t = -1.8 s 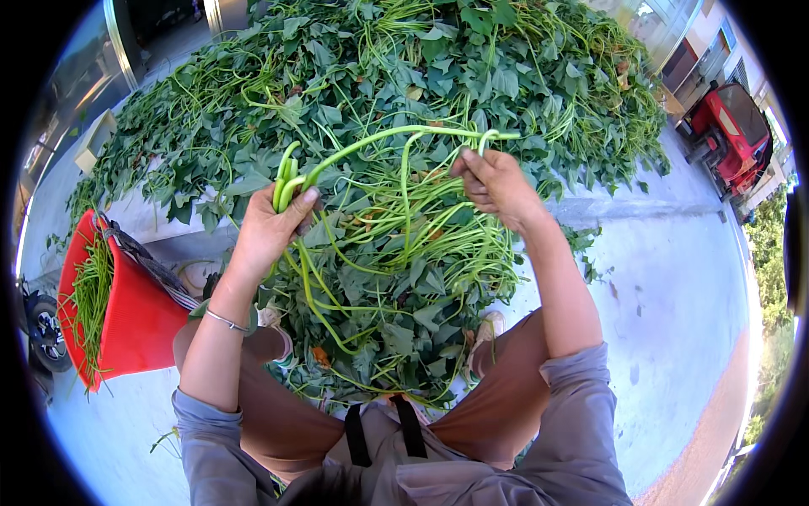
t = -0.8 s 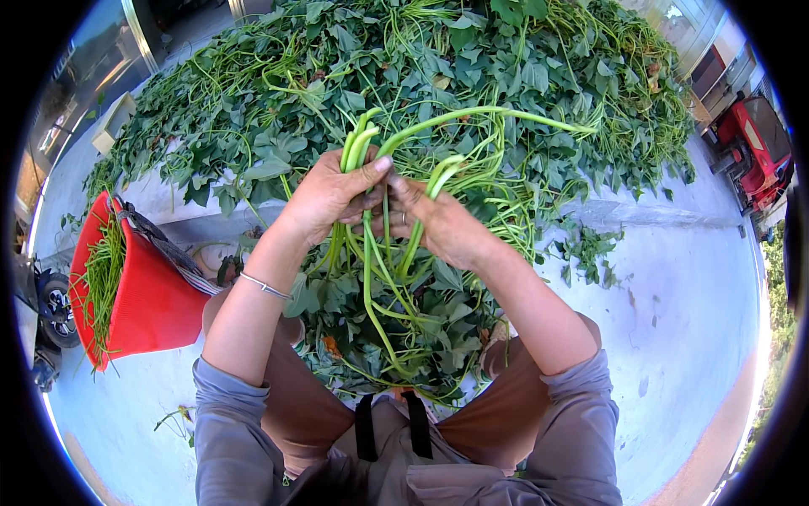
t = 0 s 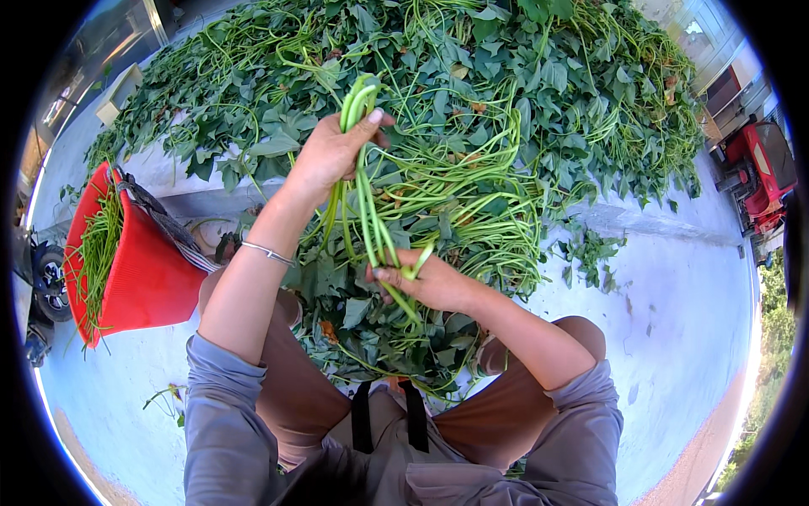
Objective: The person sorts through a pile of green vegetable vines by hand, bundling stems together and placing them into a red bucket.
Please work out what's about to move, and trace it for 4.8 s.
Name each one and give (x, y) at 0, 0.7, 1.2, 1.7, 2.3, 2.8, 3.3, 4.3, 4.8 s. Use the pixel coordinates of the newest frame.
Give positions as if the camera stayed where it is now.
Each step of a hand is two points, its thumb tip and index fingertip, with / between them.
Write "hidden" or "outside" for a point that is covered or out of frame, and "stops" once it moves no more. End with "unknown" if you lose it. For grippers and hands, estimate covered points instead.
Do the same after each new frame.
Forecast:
large bundle of green stems: (353, 142) (322, 190) (368, 182) (307, 147) (405, 233) (377, 210) (566, 227) (341, 151) (313, 169)
small bunch of green stems: (417, 268) (580, 176) (468, 192) (541, 204) (509, 205) (632, 221) (710, 281) (529, 281) (565, 277)
long green vine: (398, 101) (376, 82) (400, 129) (443, 151) (461, 130) (565, 114) (701, 205) (373, 45) (315, 101)
left hand: (381, 110)/(384, 128) (341, 146)/(347, 165) (411, 173)/(405, 174) (333, 140)/(329, 140) (449, 242)/(434, 240) (408, 192)/(408, 201) (584, 222)/(583, 223) (349, 102)/(358, 106) (330, 143)/(334, 141)
right hand: (375, 275)/(367, 275) (600, 126)/(587, 146) (432, 170)/(428, 187) (510, 171)/(506, 199) (481, 171)/(476, 191) (618, 186)/(602, 198) (711, 255)/(696, 261) (506, 283)/(510, 281) (553, 289)/(558, 284)

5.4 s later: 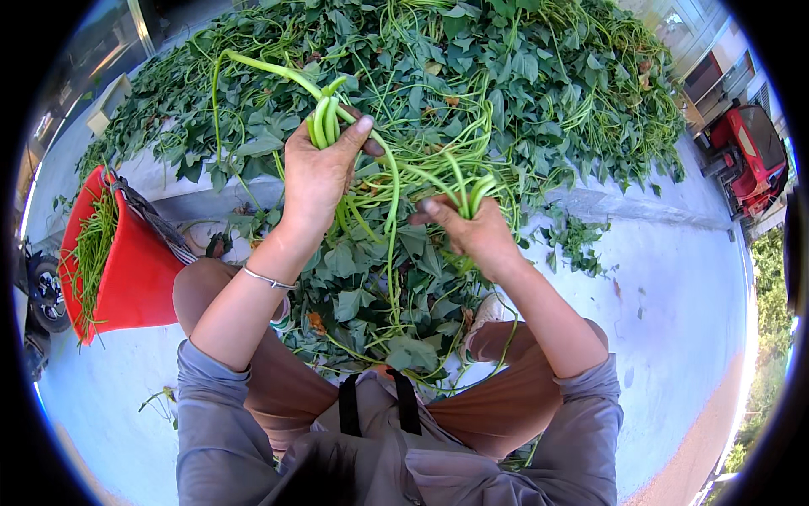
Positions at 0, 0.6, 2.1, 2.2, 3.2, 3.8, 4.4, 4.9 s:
large bundle of green stems: (326, 152) (265, 195) (330, 233) (326, 234) (333, 236) (275, 184) (231, 160) (226, 183)
small bunch of green stems: (470, 215) (402, 300) (395, 233) (375, 245) hidden hidden hidden hidden
long green vine: (303, 82) (296, 151) hidden hidden hidden hidden hidden hidden
thin green vine with stalks: hidden hidden hidden hidden (385, 358) (385, 358) (385, 358) (420, 383)
left hand: (367, 119)/(360, 119) (315, 167)/(307, 178) (354, 208)/(359, 219) (344, 209)/(349, 219) (346, 201)/(346, 227) (288, 144)/(288, 157) (235, 113)/(235, 124) (235, 146)/(238, 169)
right hand: (430, 204)/(427, 209) (394, 292)/(374, 285) (365, 227)/(364, 211) (348, 246)/(347, 216) (391, 206)/(385, 212) (423, 342)/(414, 338) (380, 310)/(382, 292) (441, 422)/(441, 404)

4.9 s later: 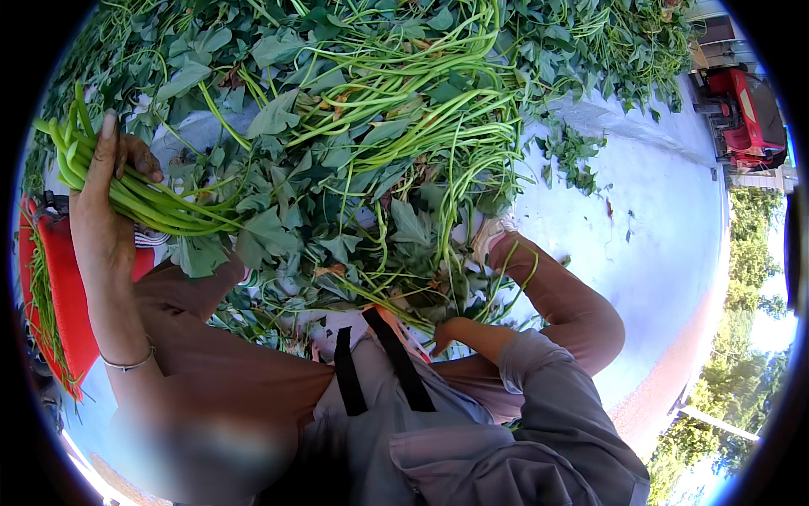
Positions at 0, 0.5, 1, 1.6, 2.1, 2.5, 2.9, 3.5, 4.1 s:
large bundle of green stems: (114, 187) (153, 189) (263, 189) (318, 210) (241, 174) (273, 180) (302, 170) (269, 155) (245, 161)
thin green vine with stalks: (411, 316) (417, 285) (394, 259) (483, 237) (514, 152) (522, 215) (452, 201) (505, 228) (507, 233)
left hand: (110, 126)/(126, 153) (170, 133)/(173, 147) (309, 171)/(287, 173) (366, 188)/(372, 184) (287, 150)/(267, 156) (324, 137)/(318, 142) (361, 153)/(348, 155) (313, 122)/(312, 129) (279, 122)/(276, 126)
right hand: (438, 358)/(435, 335) (417, 261)/(430, 248) (382, 226)/(384, 236) (446, 166)/(425, 105) (496, 154)/(492, 177) (401, 179)/(386, 220) (378, 193)/(386, 193) (417, 176)/(392, 219) (429, 204)/(411, 217)

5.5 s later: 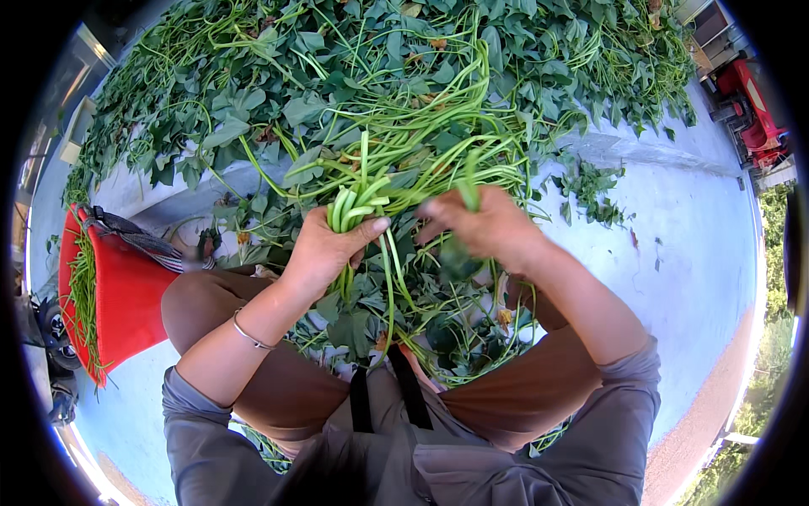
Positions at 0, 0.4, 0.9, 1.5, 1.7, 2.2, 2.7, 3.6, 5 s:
large bundle of green stems: (348, 230) (347, 246) (259, 208) (318, 241) (281, 233) (237, 246) (164, 198) (312, 230) (105, 216)
thin green vine with stalks: (469, 209) (417, 206) (491, 219) (379, 264) (394, 251) hidden hidden hidden hidden
long thick green vine: hidden hidden hidden hidden hidden hidden (357, 57) (443, 161) outside
left hand: (378, 217)/(367, 222) (384, 230)/(375, 235) (287, 190)/(287, 188) (348, 218)/(359, 214) (303, 208)/(316, 205) (270, 230)/(279, 215) (180, 168)/(179, 167) (345, 236)/(333, 222) (126, 191)/(121, 177)
right hand: (465, 193)/(460, 204) (382, 206)/(388, 221) (477, 232)/(491, 242) (362, 270)/(362, 272) (360, 244)/(353, 221) (435, 178)/(438, 178) outside (472, 140)/(439, 152) (635, 154)/(630, 166)

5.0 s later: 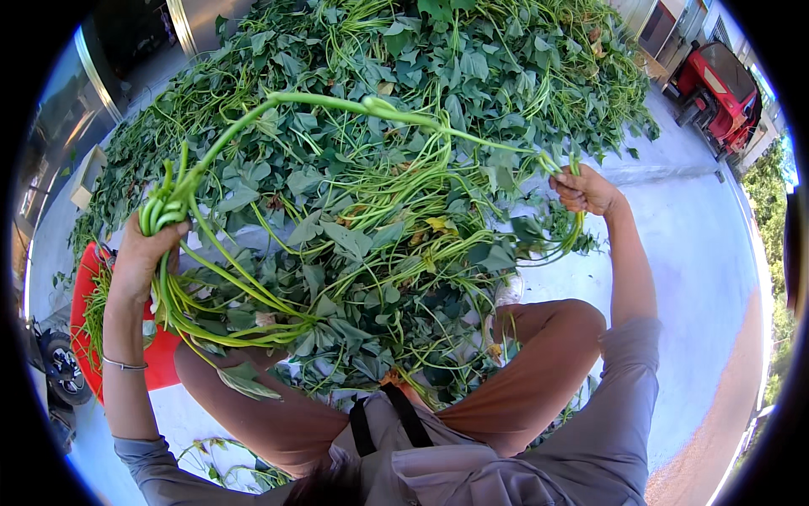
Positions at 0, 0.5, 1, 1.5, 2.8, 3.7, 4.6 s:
large bundle of green stems: (162, 240) (202, 203) (231, 217) (235, 240) (362, 233) (346, 248) (369, 235)
long thick green vine: (341, 104) (360, 56) (353, 77) (360, 134) (365, 156) (394, 187) (453, 121)
handful of leafy green stalks: (576, 202) (514, 160) (483, 175) (531, 188) (369, 286) (442, 199) (437, 196)
left hand: (184, 224)/(175, 215) (225, 177)/(231, 182) (260, 200)/(260, 202) (266, 224)/(265, 223) (383, 238)/(370, 225) (388, 233)/(375, 228) (413, 229)/(396, 218)
right hand: (559, 176)/(558, 187) (501, 125)/(481, 121) (455, 161)/(446, 168) (510, 172)/(508, 191) (375, 298)/(385, 286) (408, 205)/(418, 207) (402, 193)/(409, 196)

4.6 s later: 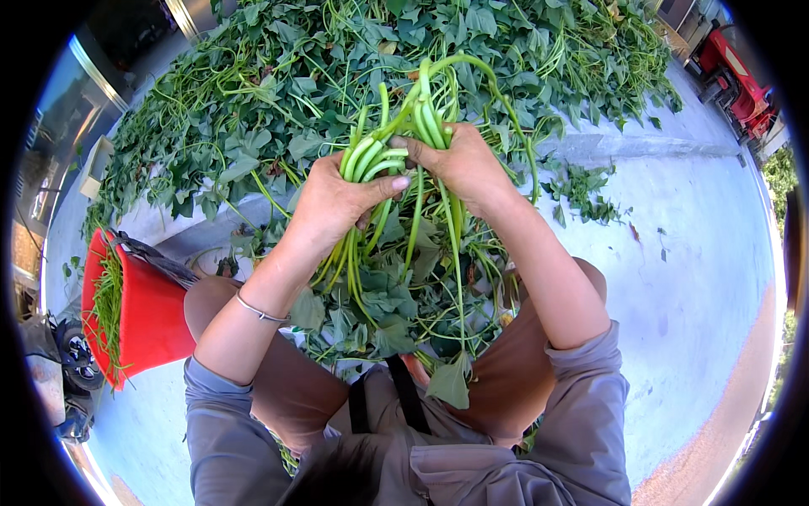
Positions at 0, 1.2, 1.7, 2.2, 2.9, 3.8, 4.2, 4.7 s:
large bundle of green stems: (355, 190) (304, 198) (345, 209) (374, 219) (369, 227) (275, 199) (284, 189) (289, 167)
long thick green vine: (449, 61) (385, 163) (434, 107) (415, 116) (423, 116) (636, 183) (324, 259) hidden
handful of leafy green stalks: (435, 145) (450, 181) (484, 159) (449, 173) (463, 167) (768, 360) (595, 210) (559, 145)
left hand: (404, 181)/(388, 171) (333, 185)/(323, 179) (384, 192)/(379, 188) (407, 216)/(400, 196) (415, 228)/(404, 218) (294, 174)/(296, 174) (320, 171)/(317, 166) (324, 136)/(320, 135)
right hand: (393, 141)/(404, 147) (413, 201)/(424, 189) (455, 143)/(450, 146) (409, 177)/(421, 175) (419, 174)/(436, 178) unknown

